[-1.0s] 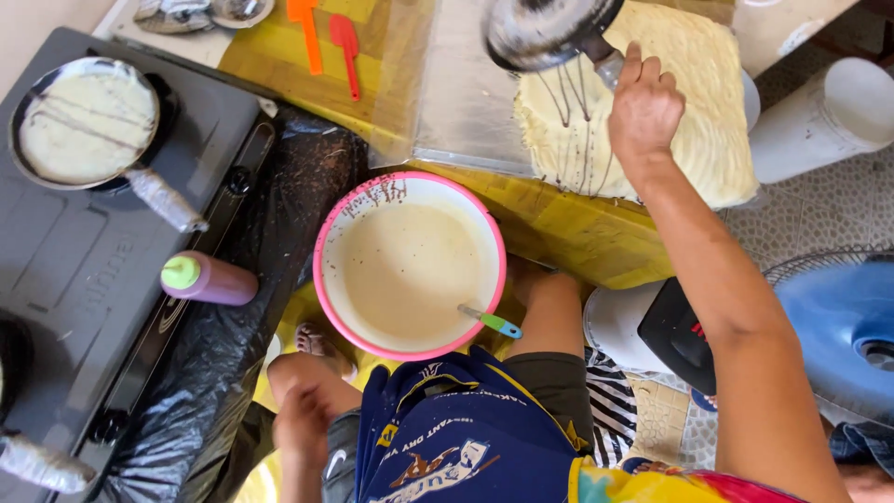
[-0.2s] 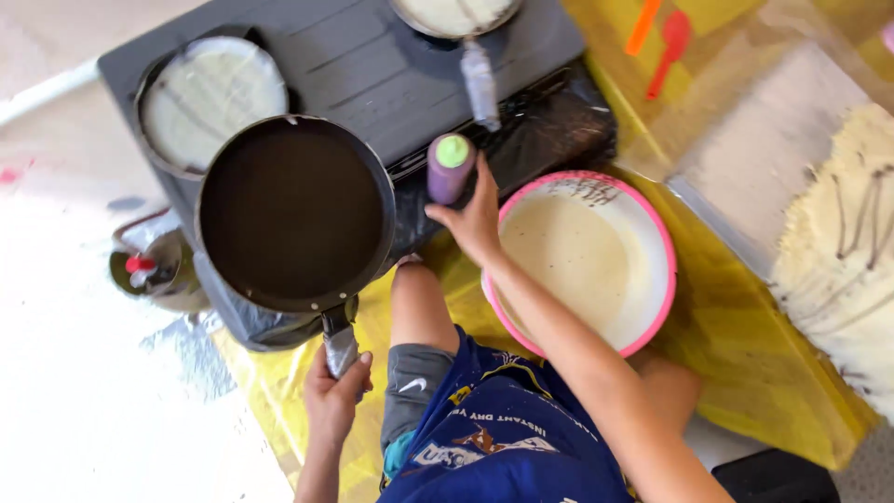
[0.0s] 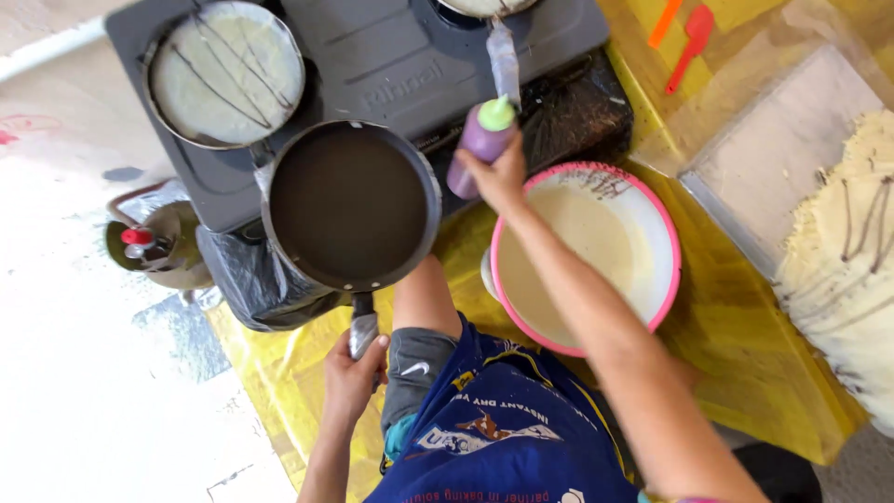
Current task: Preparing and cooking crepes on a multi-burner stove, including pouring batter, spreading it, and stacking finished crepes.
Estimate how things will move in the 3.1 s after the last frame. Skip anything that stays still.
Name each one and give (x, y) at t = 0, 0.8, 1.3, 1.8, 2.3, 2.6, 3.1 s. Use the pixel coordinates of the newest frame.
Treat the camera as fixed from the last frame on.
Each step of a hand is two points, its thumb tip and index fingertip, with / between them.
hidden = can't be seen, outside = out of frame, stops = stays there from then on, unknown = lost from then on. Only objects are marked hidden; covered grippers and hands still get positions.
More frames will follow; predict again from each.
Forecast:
black frying pan with wrapped handle: (349, 207) (586, 286) (404, 175) (451, 210) (540, 257) (563, 238) (571, 224)
purple squeeze bottle with green cap: (479, 149) (668, 314) (551, 186) (442, 144) stops
metal ladle with green handle: (619, 358) (619, 358) (619, 358) (622, 334) (624, 311) (660, 313) (655, 271)
left hand: (388, 341)/(379, 353) (534, 368)/(511, 376) (415, 328)/(404, 331) (439, 348)/(427, 342) (490, 331)/(462, 336) (503, 301)/(466, 292) (523, 282)/(502, 297)
right hand: (457, 158)/(500, 128) (640, 348)/(671, 332) (526, 204)/(570, 163) (538, 285)/(541, 267) (659, 342)/(658, 339) (714, 371)/(710, 349) (717, 345)/(701, 315)

